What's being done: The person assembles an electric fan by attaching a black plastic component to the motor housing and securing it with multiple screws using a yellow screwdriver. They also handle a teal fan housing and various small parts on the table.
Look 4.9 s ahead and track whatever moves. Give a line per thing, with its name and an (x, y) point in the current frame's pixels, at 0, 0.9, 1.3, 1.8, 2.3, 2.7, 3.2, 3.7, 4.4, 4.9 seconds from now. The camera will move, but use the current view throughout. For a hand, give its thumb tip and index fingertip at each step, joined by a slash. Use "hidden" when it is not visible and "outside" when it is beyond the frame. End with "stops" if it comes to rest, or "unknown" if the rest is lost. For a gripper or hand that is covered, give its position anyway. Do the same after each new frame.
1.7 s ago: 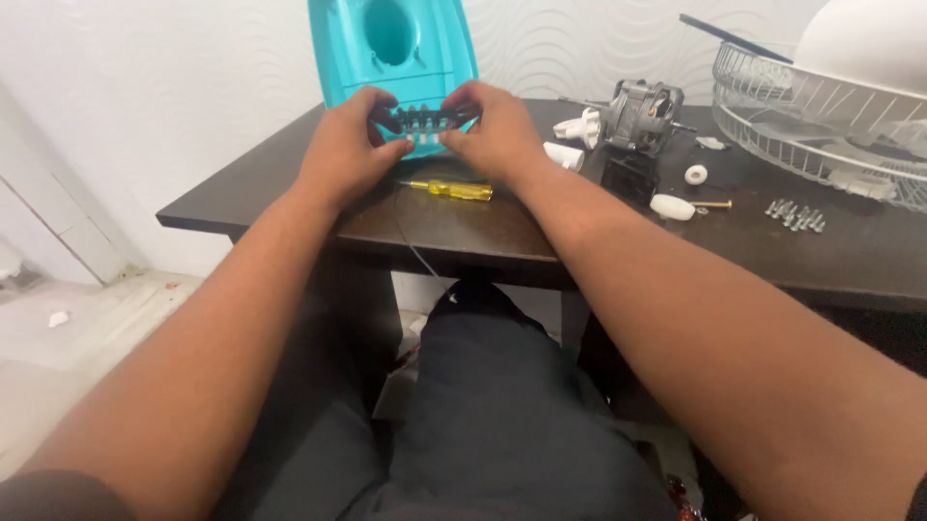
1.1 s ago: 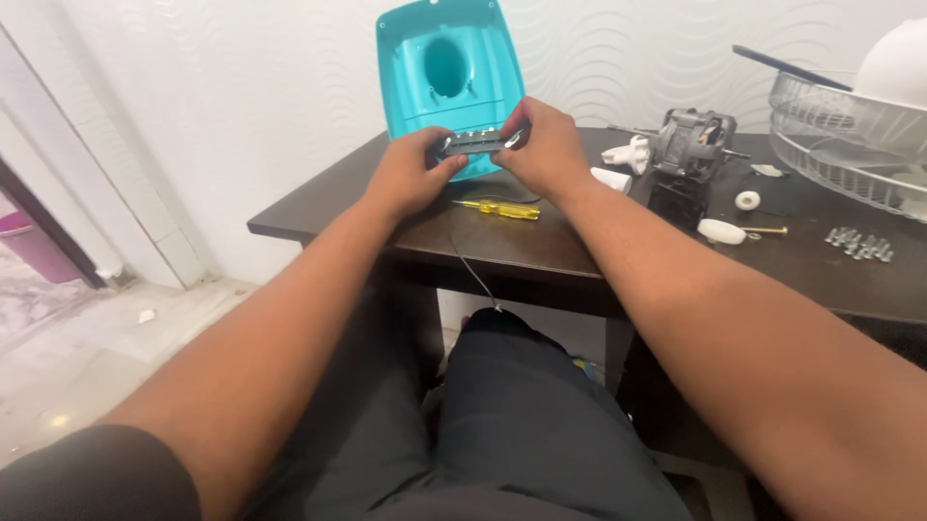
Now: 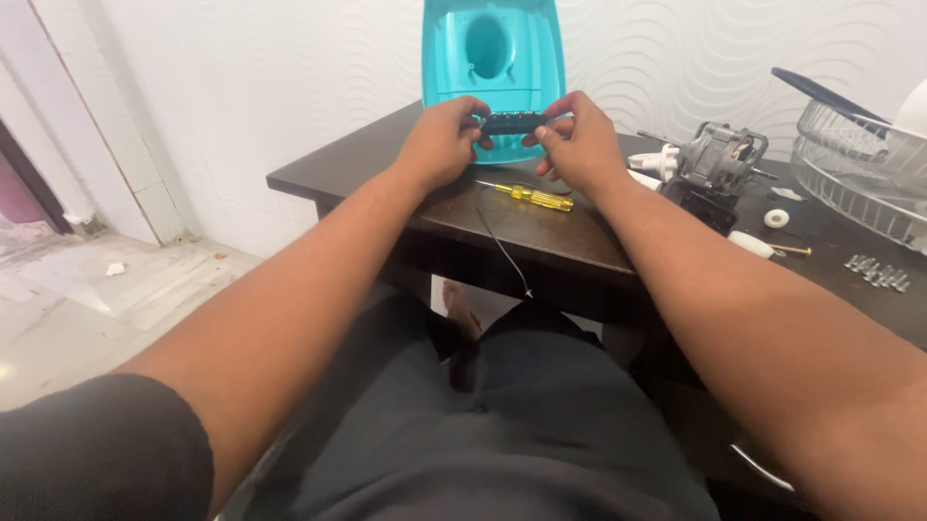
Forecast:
black push-button switch with white buttons: (513, 123) (508, 127) (502, 121) (499, 127) (497, 126) (493, 131) (495, 135) stops
left hand: (476, 131)/(485, 113) (468, 140)/(473, 127) (464, 137)/(468, 120) (461, 133)/(475, 120) (455, 134)/(473, 120) (455, 138)/(472, 124) (458, 141)/(473, 126) (468, 140)/(476, 124) (470, 133)/(470, 135) (484, 139)/(468, 148)
right hand: (540, 131)/(548, 115) (547, 122)/(545, 124) (546, 111)/(538, 120) (542, 115)/(540, 122) (541, 105)/(531, 115) (538, 114)/(522, 117) (534, 122)/(526, 124) (535, 128)/(534, 140) (527, 128)/(531, 135) (529, 134)/(533, 135)

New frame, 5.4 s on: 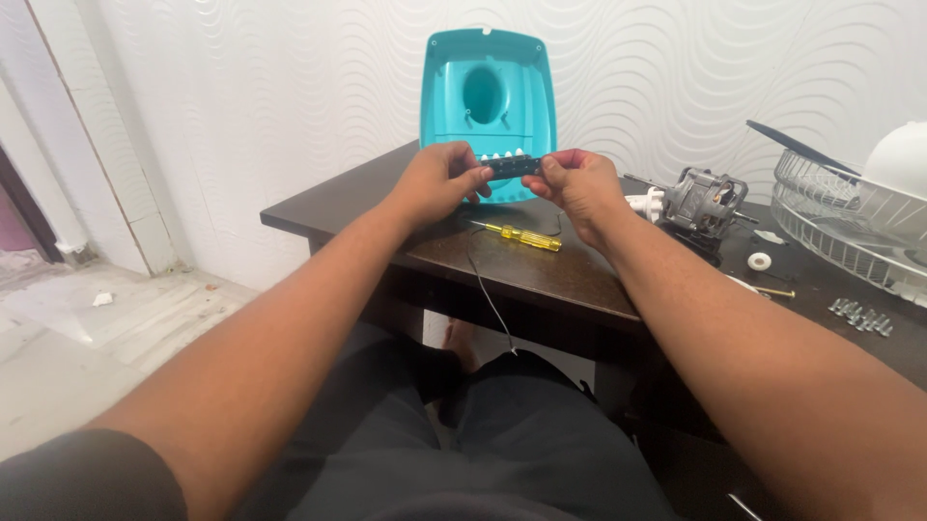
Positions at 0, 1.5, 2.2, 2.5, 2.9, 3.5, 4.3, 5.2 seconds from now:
black push-button switch with white buttons: (508, 166) (500, 171) (492, 182) (488, 179) (485, 181) (487, 193) (505, 200) (506, 191)
left hand: (488, 171)/(475, 181) (476, 182)/(465, 170) (472, 174)/(466, 164) (492, 183)/(480, 153) (489, 187)/(481, 162) (488, 205)/(485, 175) (489, 217)/(490, 173) (484, 209)/(485, 176)
right hand: (544, 158)/(543, 162) (527, 187)/(535, 165) (514, 173)/(509, 180) (513, 175)/(513, 169) (503, 191)/(501, 179) (498, 210)/(503, 189) (496, 221)/(509, 188) (497, 211)/(505, 176)

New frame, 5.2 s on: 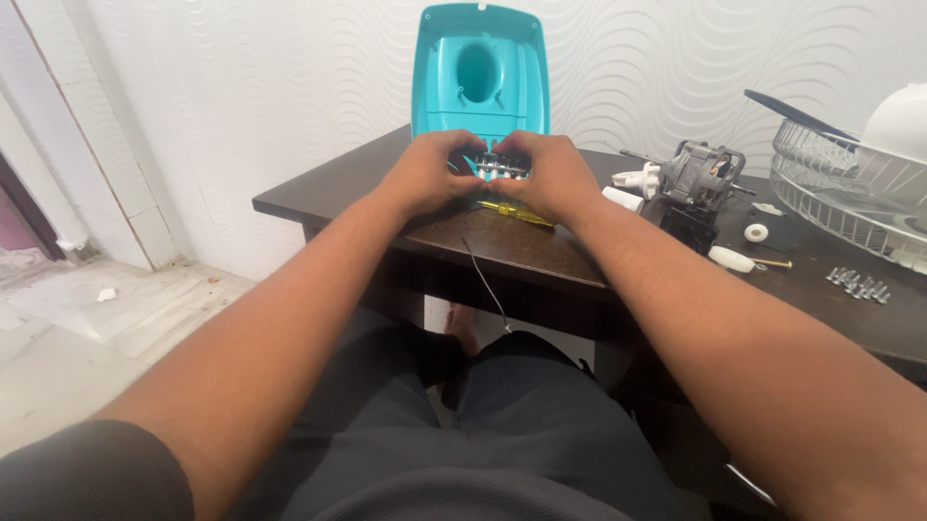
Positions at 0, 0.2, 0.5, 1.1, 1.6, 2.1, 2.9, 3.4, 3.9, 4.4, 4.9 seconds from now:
left hand: (479, 184)/(480, 151) (477, 182)/(480, 146) (475, 173)/(479, 140) (473, 171)/(478, 139) (471, 163)/(468, 136) (478, 178)/(473, 143) (477, 167)/(469, 135) (479, 169)/(470, 137) (480, 170)/(472, 138) (473, 175)/(475, 130) (472, 167)/(476, 127)
right hand: (492, 187)/(500, 149) (490, 182)/(495, 146) (484, 175)/(492, 147) (485, 178)/(496, 146) (488, 178)/(504, 149) (492, 184)/(503, 149) (510, 172)/(503, 139) (502, 174)/(504, 143) (500, 172)/(506, 144) (514, 174)/(509, 142) (515, 172)/(510, 136)

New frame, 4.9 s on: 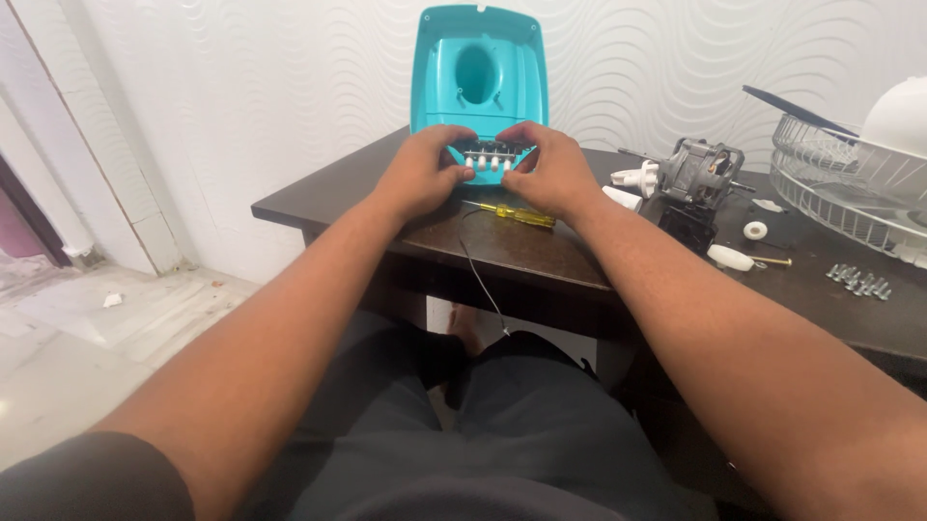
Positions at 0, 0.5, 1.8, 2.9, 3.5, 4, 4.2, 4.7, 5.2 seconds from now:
black push-button switch with white buttons: (490, 156) (485, 154) (487, 143) (499, 133) (769, 190) (906, 266) outside outside outside
left hand: (467, 172)/(469, 132) (465, 168)/(467, 133) (455, 152)/(456, 134) (468, 158)/(470, 151) (443, 162)/(438, 162) (444, 449)/(433, 435) (450, 463)/(445, 444) (426, 479)/(433, 446) (487, 190)/(474, 195)
right hand: (510, 176)/(504, 140) (505, 178)/(505, 139) (509, 121)/(523, 159) (512, 114)/(528, 131) (781, 223)/(834, 205) (858, 320)/(902, 320) (847, 323)/(881, 326) (867, 305)/(883, 314) (691, 226)/(695, 211)

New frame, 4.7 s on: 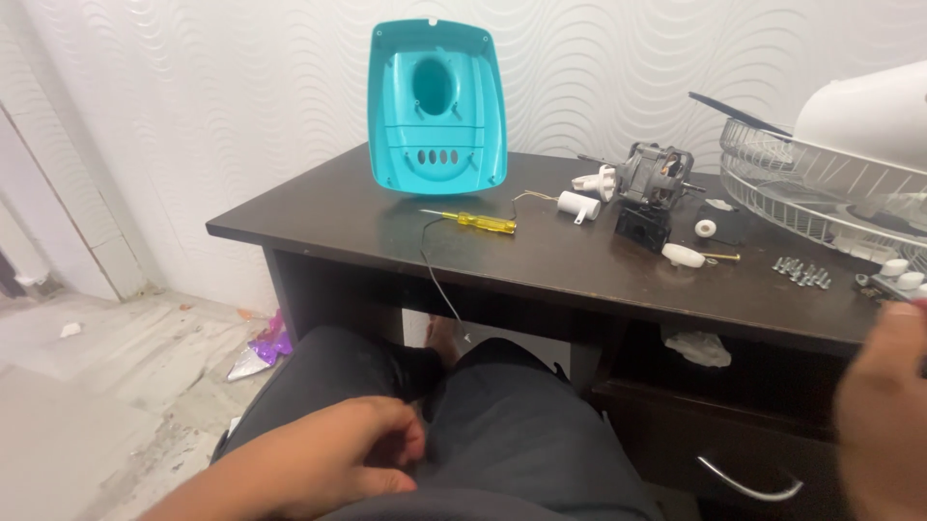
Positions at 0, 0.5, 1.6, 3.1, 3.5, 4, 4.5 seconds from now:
grey metal fan motor: (655, 175) (655, 175) (655, 175) (597, 128) (532, 121) (506, 161) (482, 178)
yellow screwdriver: (478, 221) (478, 221) (478, 221) (478, 221) (493, 197) hidden hidden
left hand: (396, 492)/(403, 457) (441, 197)/(430, 202) (435, 180)/(372, 99) (413, 195)/(398, 170) (531, 228)/(499, 188) (560, 220)/(570, 195) (480, 206)/(474, 176)
right hand: (808, 289)/(823, 297) (643, 223)/(647, 208) (656, 190)/(671, 196) (592, 176)/(624, 103) (532, 152)/(584, 82) (492, 187)/(548, 116) (486, 224)/(515, 130)

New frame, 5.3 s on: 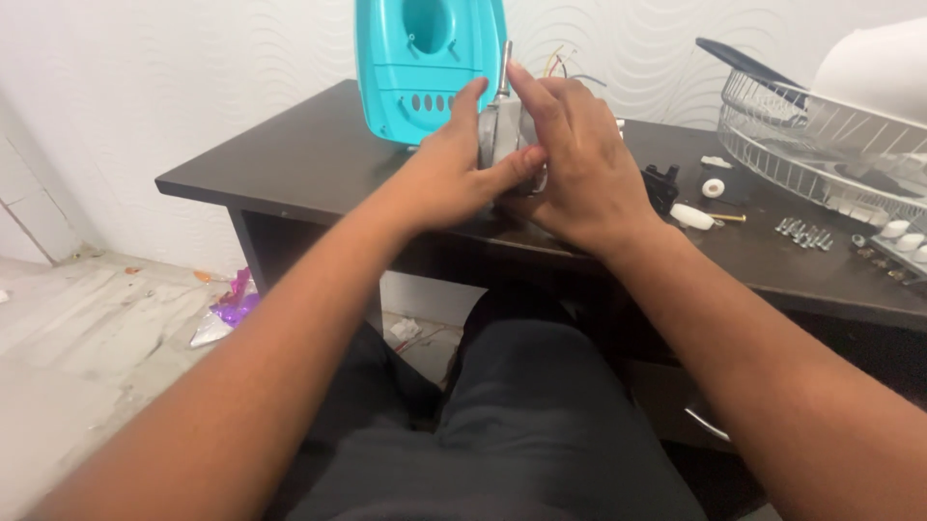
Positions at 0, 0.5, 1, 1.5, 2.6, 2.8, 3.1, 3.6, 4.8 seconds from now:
grey metal fan motor: (508, 142) (502, 152) (497, 159) (486, 156) (444, 156) stops
black plastic gearbox housing: (660, 190) (660, 190) (660, 190) (660, 190) (614, 144) (554, 153) (538, 174) (551, 172) (502, 179)
left hand: (541, 160)/(473, 78) (513, 172)/(479, 93) (503, 176)/(487, 95) (482, 176)/(489, 91) (453, 197)/(437, 118) (456, 194)/(437, 115) (457, 193)/(440, 115) (457, 197)/(440, 116) (447, 196)/(447, 115)
right hand: (508, 186)/(515, 65) (500, 213)/(517, 85) (486, 222)/(509, 89) (476, 229)/(495, 93) (600, 153)/(618, 124) (559, 150)/(567, 129) (528, 177)/(554, 138) (520, 162)/(577, 124) (488, 207)/(480, 139)

